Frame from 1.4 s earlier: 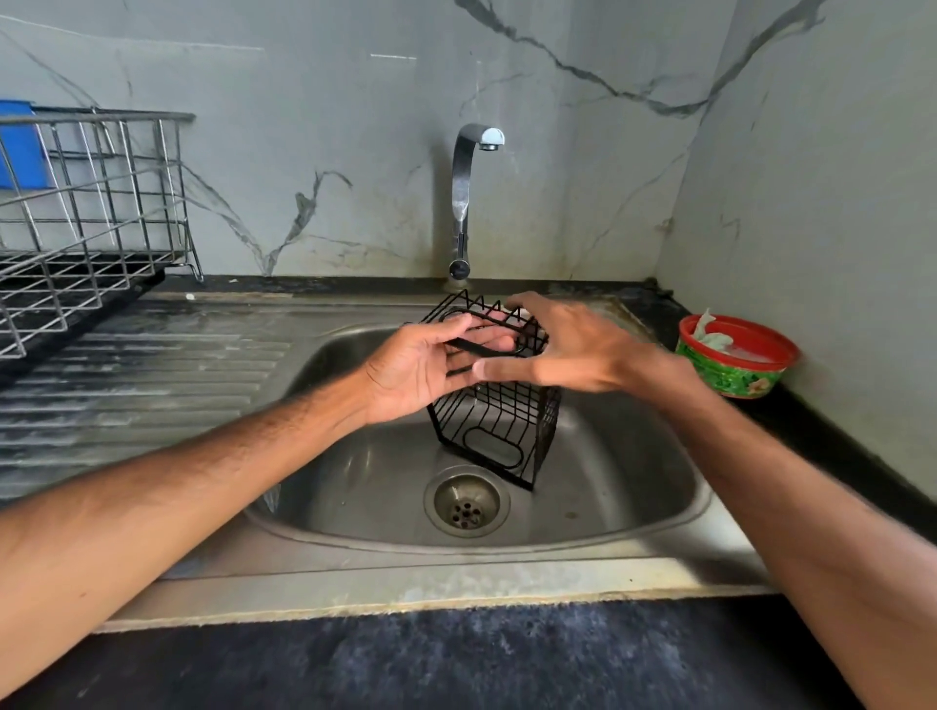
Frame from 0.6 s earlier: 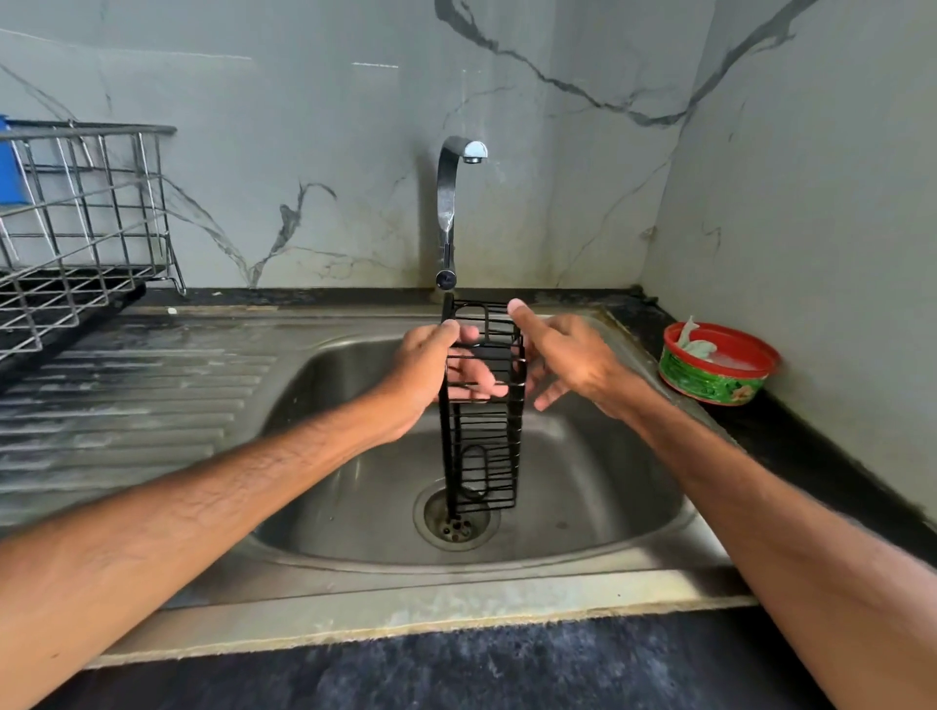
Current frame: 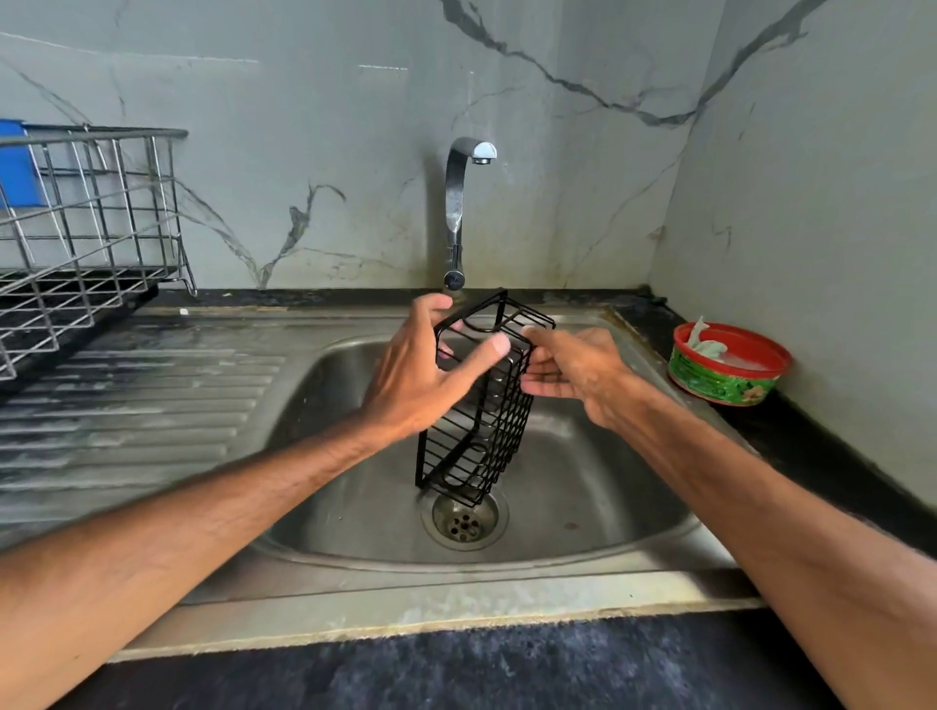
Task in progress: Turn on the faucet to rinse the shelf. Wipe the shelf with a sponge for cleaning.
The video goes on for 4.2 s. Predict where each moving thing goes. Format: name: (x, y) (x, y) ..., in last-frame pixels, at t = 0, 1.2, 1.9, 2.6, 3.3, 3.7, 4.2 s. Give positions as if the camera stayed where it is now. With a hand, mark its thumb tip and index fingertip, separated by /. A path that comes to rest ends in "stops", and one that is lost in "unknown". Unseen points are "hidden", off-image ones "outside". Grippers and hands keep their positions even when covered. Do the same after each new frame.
black wire basket shelf: (480, 398) (501, 391) stops
small whitish sponge: (706, 343) (701, 334) (703, 321) (697, 343) (641, 287) (551, 285) (473, 297)
left hand: (501, 345)/(450, 302) (506, 401)/(443, 338) (497, 402)/(443, 341) (497, 403)/(443, 341) (498, 403)/(443, 341) (498, 402)/(443, 341) (502, 407)/(441, 330)
right hand: (521, 332)/(528, 358) (676, 350)/(716, 338) (704, 329)/(695, 310) (708, 354)/(690, 338) (655, 293)/(638, 274) (541, 273)/(551, 272) (493, 296)/(466, 276)

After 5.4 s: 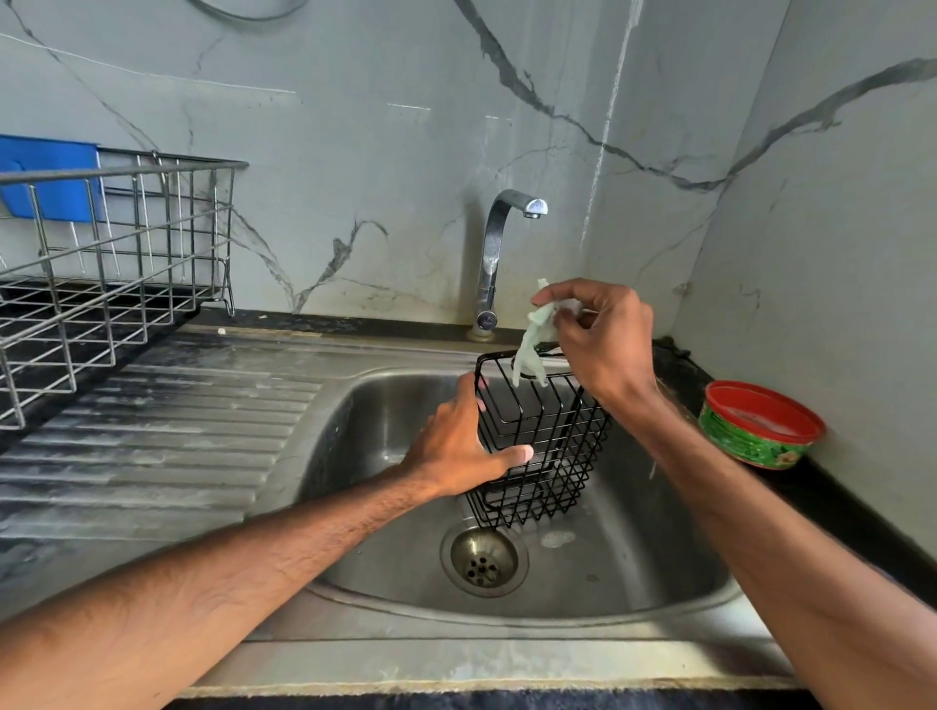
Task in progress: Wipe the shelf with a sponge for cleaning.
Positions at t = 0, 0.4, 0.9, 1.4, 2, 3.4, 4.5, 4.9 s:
black wire basket shelf: (537, 439) (540, 438) (537, 438) (541, 437) (539, 438) (522, 431) stops
small whitish sponge: (536, 340) (568, 360) (557, 365) (562, 343) (506, 353) (482, 390) (524, 382) (590, 375)
left hand: (533, 456)/(479, 374) (532, 454)/(478, 373) (534, 455)/(478, 371) (534, 456)/(477, 370) (539, 455)/(486, 372) (510, 439)/(473, 376) (518, 438)/(469, 369) (503, 434)/(467, 379)
right hand: (563, 315)/(540, 300) (590, 318)/(572, 317) (549, 389)/(539, 346) (561, 344)/(559, 300) (545, 377)/(496, 363) (520, 410)/(461, 397) (546, 389)/(517, 378) (612, 379)/(586, 366)

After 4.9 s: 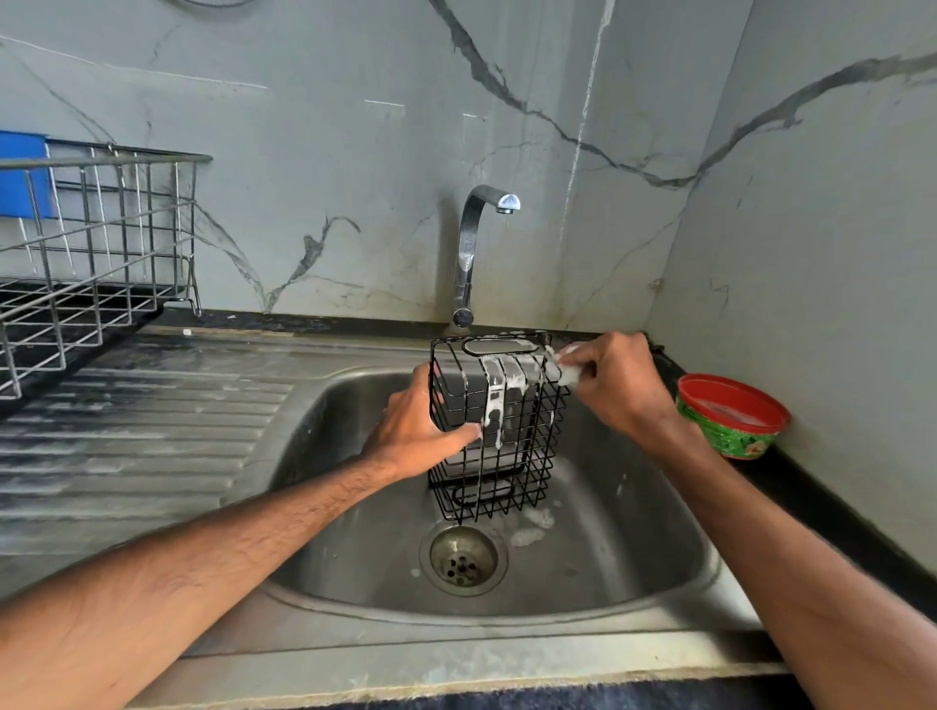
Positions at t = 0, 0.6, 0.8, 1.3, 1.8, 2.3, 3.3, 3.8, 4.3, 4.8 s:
black wire basket shelf: (496, 426) (498, 427) (497, 427) (502, 427) (498, 430) (500, 428) (496, 425) (496, 428) (496, 426) (522, 424)
small whitish sponge: (565, 370) (479, 366) (544, 359) (546, 342) (467, 373) (549, 341) (514, 371) (504, 365) (563, 359) (553, 331)
left hand: (480, 431)/(444, 376) (484, 434)/(450, 370) (478, 434)/(450, 376) (491, 436)/(453, 377) (495, 438)/(451, 366) (488, 436)/(441, 366) (487, 431)/(437, 367) (489, 433)/(447, 366) (480, 436)/(424, 354) (504, 440)/(433, 337)
right hand: (587, 374)/(561, 362) (504, 393)/(468, 388) (577, 369)/(546, 355) (571, 347)/(553, 335) (501, 378)/(471, 388) (583, 357)/(562, 345) (538, 373)/(518, 354) (531, 365)/(506, 357) (577, 386)/(566, 371) (568, 349)/(567, 334)

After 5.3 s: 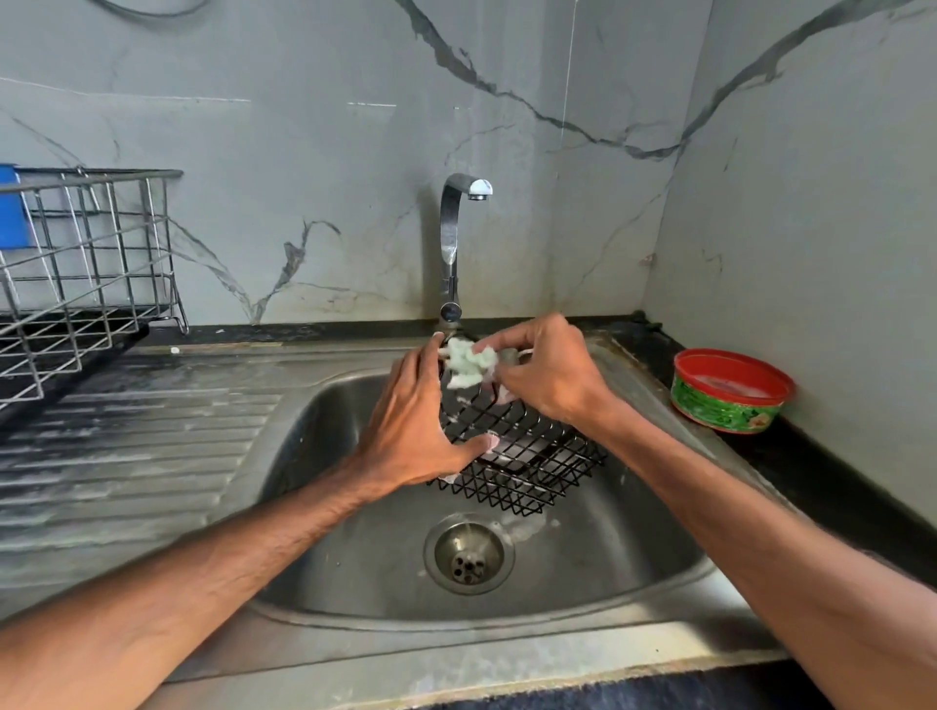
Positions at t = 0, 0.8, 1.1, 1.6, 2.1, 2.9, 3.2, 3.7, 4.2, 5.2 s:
black wire basket shelf: (515, 429) (493, 432) (491, 426) (490, 429) (497, 425) (490, 428) (485, 427) (476, 427) (482, 429) (487, 456)
small whitish sponge: (467, 362) (434, 341) (504, 373) (441, 351) (544, 381) (447, 361) (442, 366) (522, 394) (469, 400) (534, 402)
left hand: (501, 439)/(431, 334) (492, 442)/(442, 363) (485, 441)/(418, 333) (491, 445)/(423, 347) (482, 447)/(417, 340) (477, 447)/(404, 342) (473, 443)/(397, 343) (470, 432)/(390, 350) (474, 442)/(393, 347) (449, 482)/(422, 385)
right hand: (497, 370)/(482, 351) (479, 370)/(432, 362) (536, 384)/(509, 367) (482, 374)/(449, 370) (570, 398)/(550, 384) (472, 400)/(449, 409) (478, 408)/(439, 399) (553, 398)/(529, 385) (488, 395)/(454, 386) (550, 395)/(548, 396)

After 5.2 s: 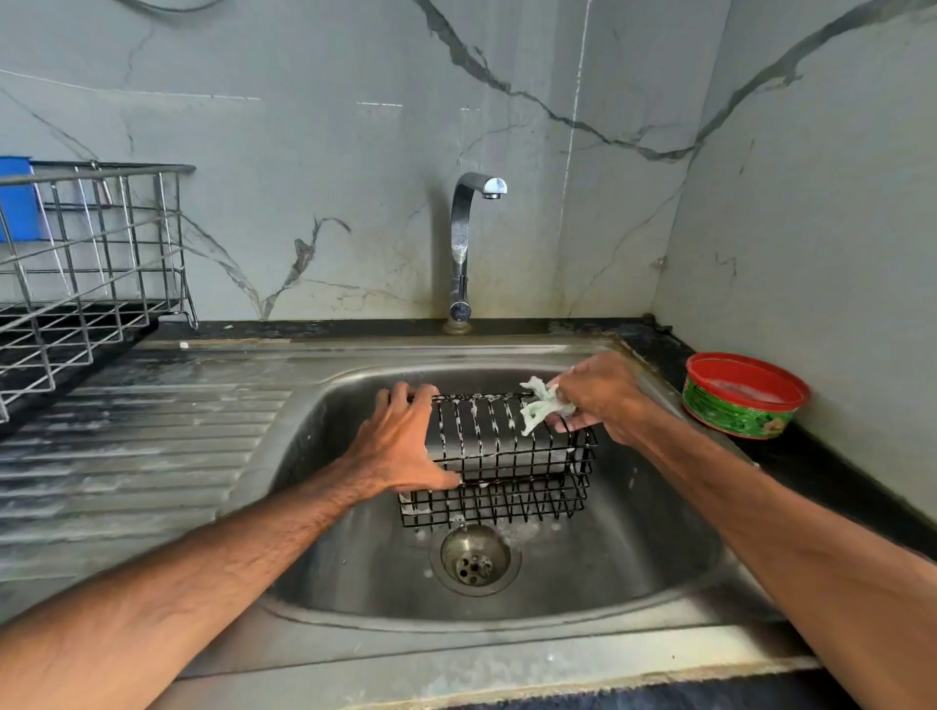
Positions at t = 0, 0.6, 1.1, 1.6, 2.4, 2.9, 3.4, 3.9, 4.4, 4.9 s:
black wire basket shelf: (495, 457) (470, 457) (466, 456) (458, 457) (442, 445) (434, 440) (438, 440) (442, 444) (466, 424) (494, 421)
small whitish sponge: (543, 403) (509, 399) (534, 373) (474, 385) (443, 390) (466, 388) (514, 369) (512, 377) (538, 343) (498, 350)
left hand: (456, 482)/(430, 384) (487, 478)/(454, 378) (486, 479)/(460, 379) (489, 472)/(452, 380) (478, 460)/(432, 375) (469, 444)/(421, 363) (472, 446)/(425, 365) (476, 453)/(431, 366) (483, 441)/(437, 368) (502, 444)/(451, 364)
right hand: (559, 396)/(558, 397) (536, 384)/(525, 387) (574, 378)/(533, 357) (506, 403)/(474, 388) (483, 429)/(452, 430) (508, 393)/(474, 391) (554, 367)/(534, 377) (547, 366)/(521, 362) (554, 359)/(547, 346) (522, 347)/(513, 332)

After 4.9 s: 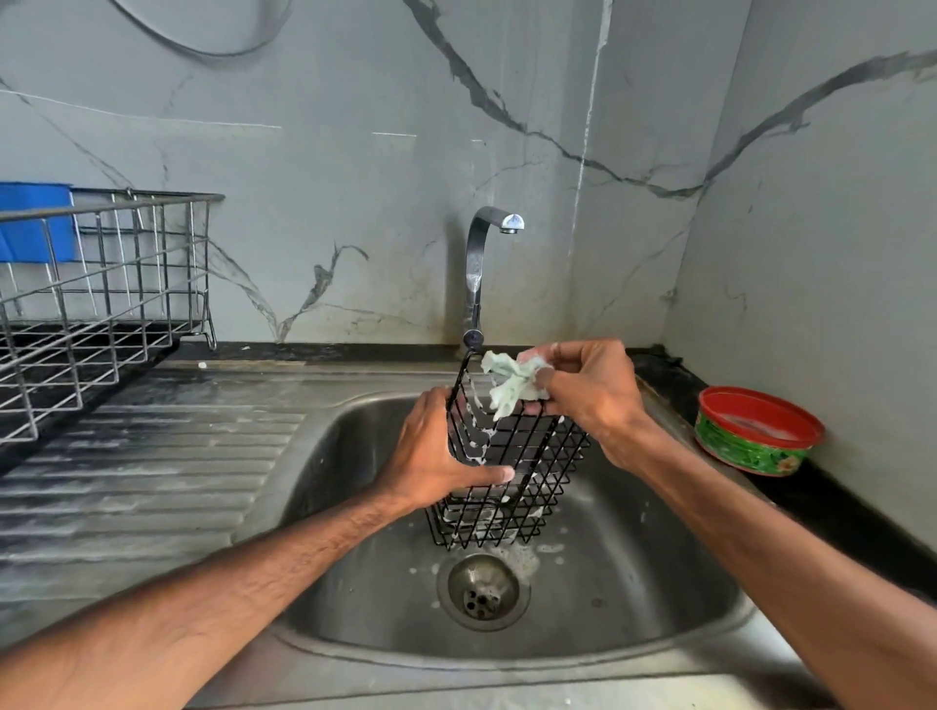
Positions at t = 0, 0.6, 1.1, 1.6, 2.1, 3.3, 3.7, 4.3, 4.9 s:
black wire basket shelf: (507, 451) (510, 455) (506, 455) (506, 453) (503, 455) (496, 452) (505, 452) (501, 449) (532, 457)
small whitish sponge: (512, 381) (550, 372) (517, 369) (499, 371) (484, 370) (548, 390) (565, 378) (570, 404) (521, 405)
left hand: (514, 474)/(464, 392) (522, 464)/(468, 379) (521, 461)/(462, 370) (521, 462)/(461, 370) (522, 463)/(462, 370) (495, 454)/(442, 380) (497, 460)/(459, 382) (489, 465)/(431, 384) (479, 489)/(445, 375)
right hand: (536, 378)/(528, 363) (577, 367)/(570, 355) (536, 382)/(516, 359) (522, 380)/(492, 371) (516, 388)/(478, 383) (583, 380)/(554, 369) (590, 377)/(569, 367) (575, 430)/(556, 404) (534, 425)/(517, 416)

